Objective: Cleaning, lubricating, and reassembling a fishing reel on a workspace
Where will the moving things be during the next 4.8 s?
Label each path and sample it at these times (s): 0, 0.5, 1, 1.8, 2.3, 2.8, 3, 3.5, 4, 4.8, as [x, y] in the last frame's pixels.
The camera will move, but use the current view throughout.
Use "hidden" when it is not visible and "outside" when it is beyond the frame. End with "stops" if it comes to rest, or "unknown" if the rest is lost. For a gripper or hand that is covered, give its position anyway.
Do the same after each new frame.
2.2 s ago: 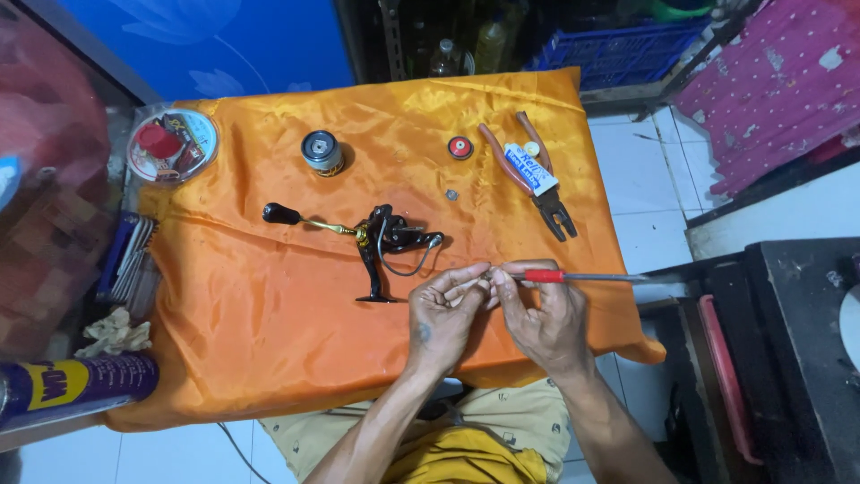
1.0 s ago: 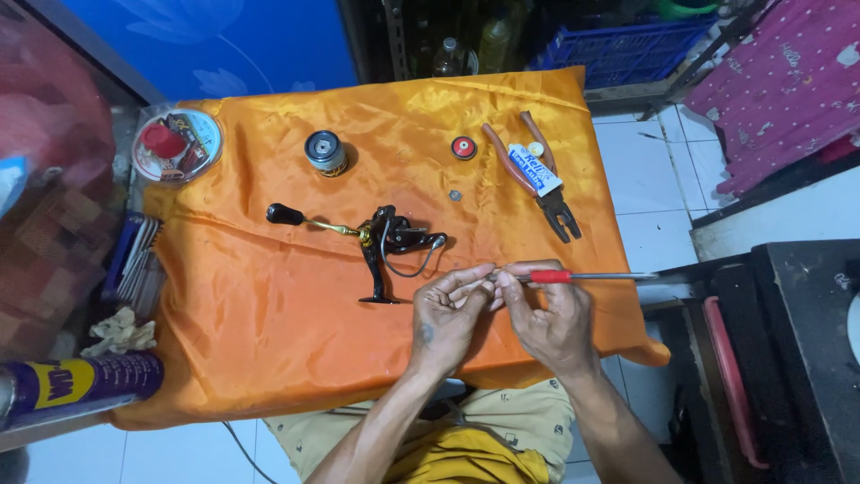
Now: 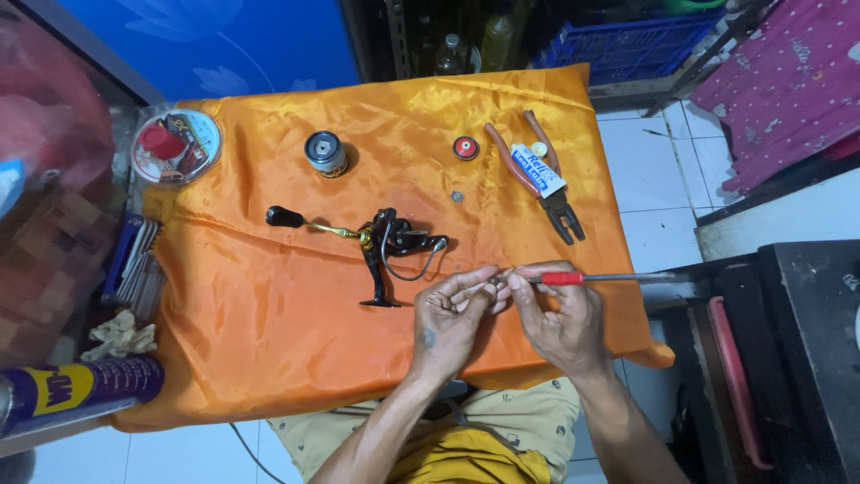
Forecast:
red-handled screwdriver: [589, 277] [585, 276] [583, 275] [587, 279] [585, 265] [575, 263] [570, 255] [568, 249] [568, 250] [572, 254]

